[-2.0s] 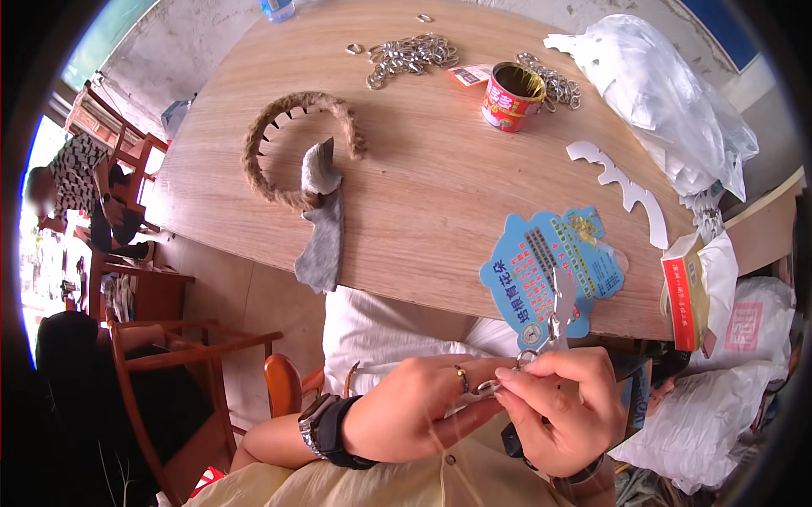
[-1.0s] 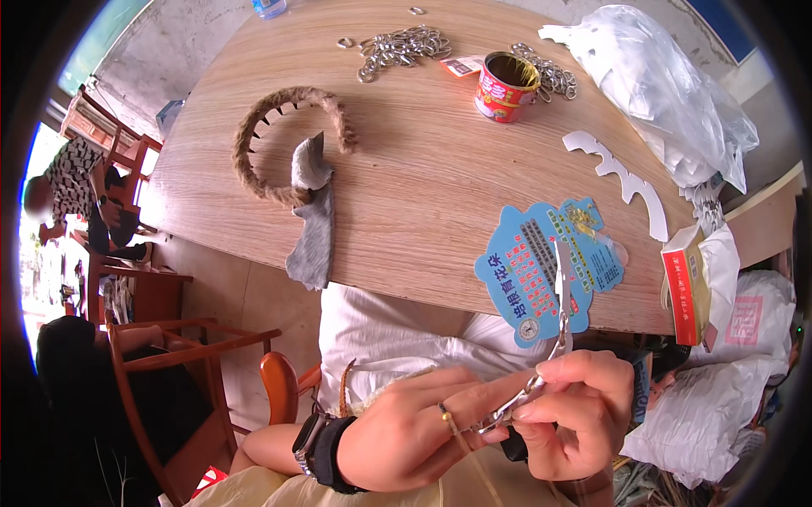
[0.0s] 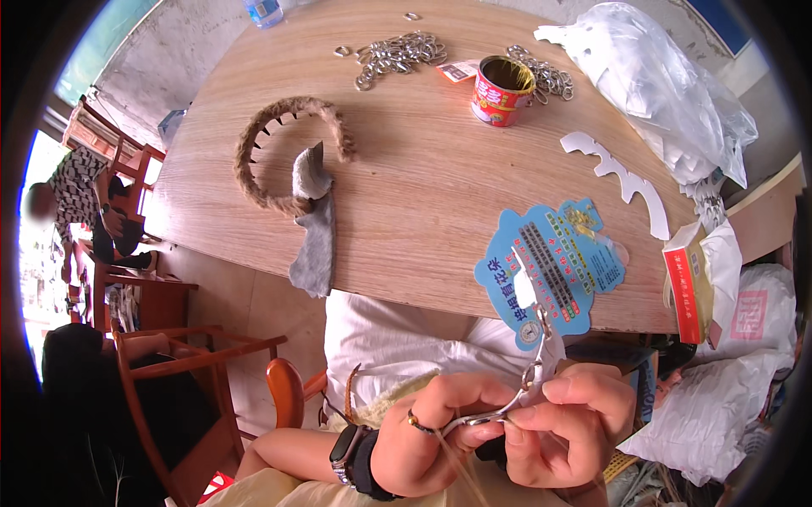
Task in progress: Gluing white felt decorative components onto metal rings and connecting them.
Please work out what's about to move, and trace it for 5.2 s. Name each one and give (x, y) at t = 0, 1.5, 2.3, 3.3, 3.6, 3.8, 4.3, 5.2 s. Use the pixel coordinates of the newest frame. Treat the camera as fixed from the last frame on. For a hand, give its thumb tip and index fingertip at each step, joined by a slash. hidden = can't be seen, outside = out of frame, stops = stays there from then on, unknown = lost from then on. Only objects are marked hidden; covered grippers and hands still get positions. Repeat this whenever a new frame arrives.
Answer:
white felt strip with metal rings: (530, 380) (548, 397) (532, 380) (535, 374) (534, 372) (535, 377) (511, 362) (503, 361)
left hand: (493, 426)/(489, 392) (486, 452)/(496, 436) (494, 438)/(497, 392) (478, 413)/(486, 369) (479, 402)/(484, 366) (484, 400)/(490, 370) (466, 384)/(460, 376) (487, 380)/(497, 369)
right hand: (511, 417)/(524, 411) (539, 452)/(587, 345) (585, 381)/(518, 354) (549, 384)/(542, 351) (509, 394)/(519, 366) (508, 397)/(520, 368) (489, 384)/(507, 391) (553, 304)/(551, 287)

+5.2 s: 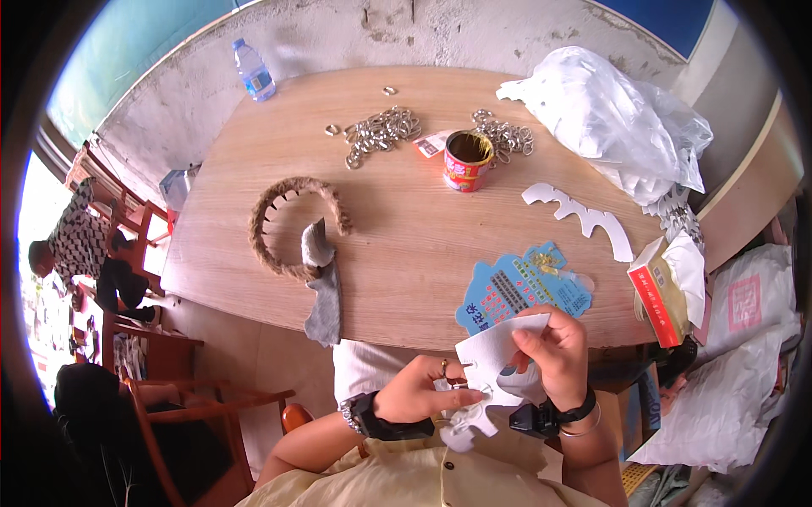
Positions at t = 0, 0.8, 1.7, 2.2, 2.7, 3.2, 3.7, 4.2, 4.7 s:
white felt strip with metal rings: (485, 383) (469, 379) (457, 389) (482, 375) (485, 378) (486, 321) (451, 311) (454, 315) (457, 321)
small glue applicator stick: (568, 273) (568, 273) (568, 273) (568, 273) (568, 273) (568, 273) (568, 273) (517, 152) (474, 152)
left hand: (474, 400)/(483, 392) (467, 403)/(480, 383) (464, 420)/(470, 396) (474, 392)/(467, 368) (468, 382)/(469, 372) (478, 319)/(484, 293) (487, 378)/(496, 336) (504, 381)/(503, 332) (501, 370)/(504, 337)
right hand: (519, 332)/(517, 320) (505, 341)/(504, 333) (496, 350)/(495, 341) (553, 345)/(551, 333) (508, 381)/(513, 374) (546, 336)/(542, 335) (586, 264)/(591, 260) (544, 158)/(535, 144) (484, 142)/(487, 145)

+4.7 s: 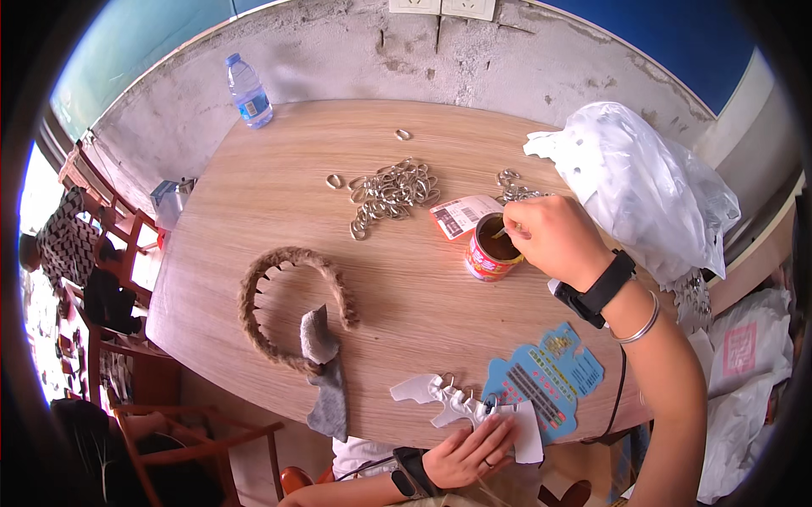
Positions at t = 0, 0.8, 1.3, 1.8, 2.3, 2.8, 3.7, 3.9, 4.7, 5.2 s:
small glue applicator stick: (502, 232) (533, 223) (551, 211) (705, 240) (519, 429) (516, 436) stops
left hand: (507, 454)/(514, 427) (496, 450)/(515, 425) (494, 447)/(516, 423) (490, 446)/(513, 423) (484, 447)/(500, 428) (487, 454)/(502, 440) stops
right hand: (517, 224)/(520, 229) (556, 216)/(564, 216) (577, 216)/(573, 223) (719, 288)/(701, 269) (527, 453)/(536, 432) (518, 453)/(525, 436) stops

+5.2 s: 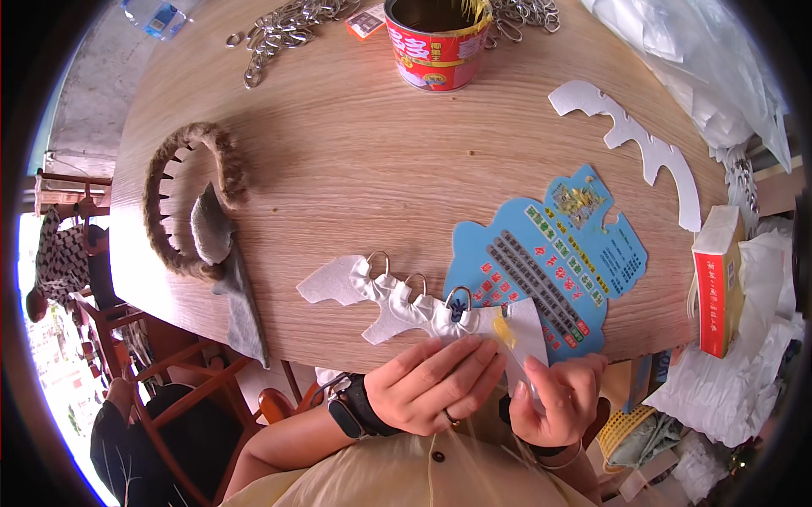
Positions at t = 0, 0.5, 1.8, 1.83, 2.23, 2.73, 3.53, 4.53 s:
small glue applicator stick: (514, 349) (532, 345) (524, 335) (524, 334) (530, 343) (533, 340) (519, 351) (539, 349)
right hand: (521, 381)/(524, 362) (537, 380)/(540, 359) (532, 378)/(533, 357) (531, 377)/(531, 355) (534, 380)/(535, 357) (535, 376)/(537, 351) (531, 385)/(527, 367) (546, 383)/(545, 365)

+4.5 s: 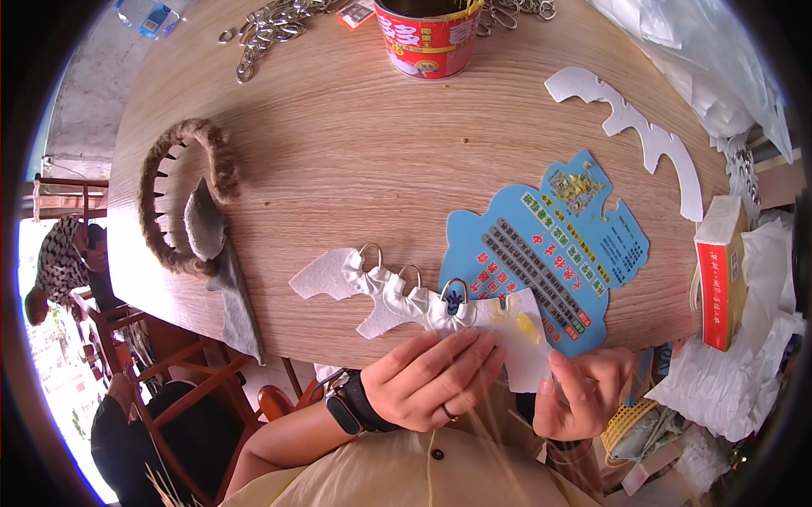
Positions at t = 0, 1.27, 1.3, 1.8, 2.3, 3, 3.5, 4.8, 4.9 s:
white felt strip with metal rings: (420, 305) (421, 305) (421, 305) (421, 305) (421, 306) (420, 306) (421, 307) (461, 313) (435, 324)
small glue applicator stick: (539, 342) (513, 330) (513, 328) (510, 332) (529, 346) (537, 338) (541, 331) (559, 274) (561, 270)
left hand: (469, 367)/(492, 351) (471, 375)/(490, 349) (471, 375)/(490, 350) (468, 373)/(491, 355) (473, 373)/(490, 349) (472, 366)/(493, 355) (473, 363)/(493, 354) (428, 321)/(412, 310) (415, 329)/(391, 331)
right hand: (546, 377)/(545, 358) (527, 370)/(521, 348) (526, 369)/(521, 347) (526, 371)/(520, 350) (547, 377)/(538, 358) (552, 374)/(548, 350) (554, 370)/(549, 345) (572, 311)/(585, 287) (574, 311)/(586, 286)

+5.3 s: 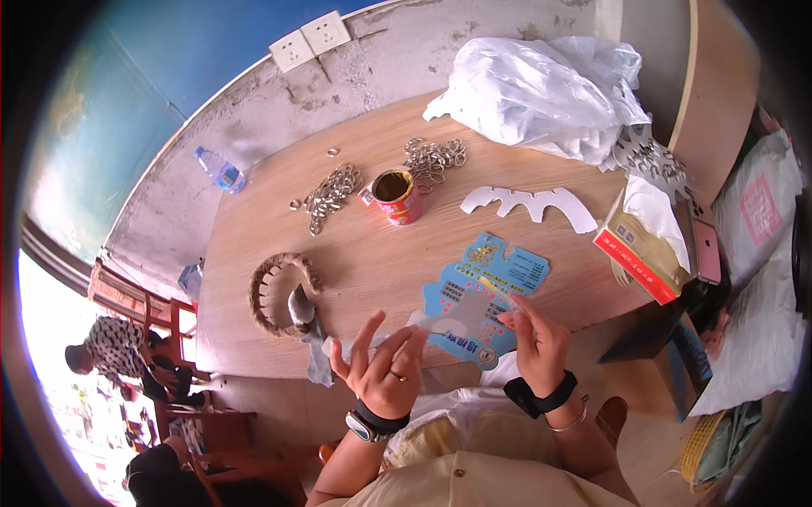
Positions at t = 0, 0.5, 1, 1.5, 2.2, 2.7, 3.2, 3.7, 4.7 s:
white felt strip with metal rings: (429, 327) (444, 345) (442, 330) (440, 336) (441, 332) (441, 331) (442, 331) (442, 333) (444, 346)
small glue applicator stick: (497, 290) (508, 290) (519, 259) (400, 180) (400, 175) (409, 161) (539, 55) (489, 341) (481, 371)
left hand: (414, 338)/(422, 334) (448, 362)/(455, 353) (444, 353)/(452, 339) (445, 356)/(449, 340) (447, 358)/(449, 338) (447, 356)/(450, 338) (448, 354)/(450, 339) (448, 358)/(448, 342) (443, 365)/(451, 355)
right hand: (516, 315)/(512, 295) (527, 312)/(518, 295) (541, 276)/(529, 252) (409, 166)/(412, 166) (405, 163)/(409, 165) (418, 151)/(420, 150) (558, 80)/(547, 76) (516, 366)/(509, 342) (493, 400)/(483, 373)

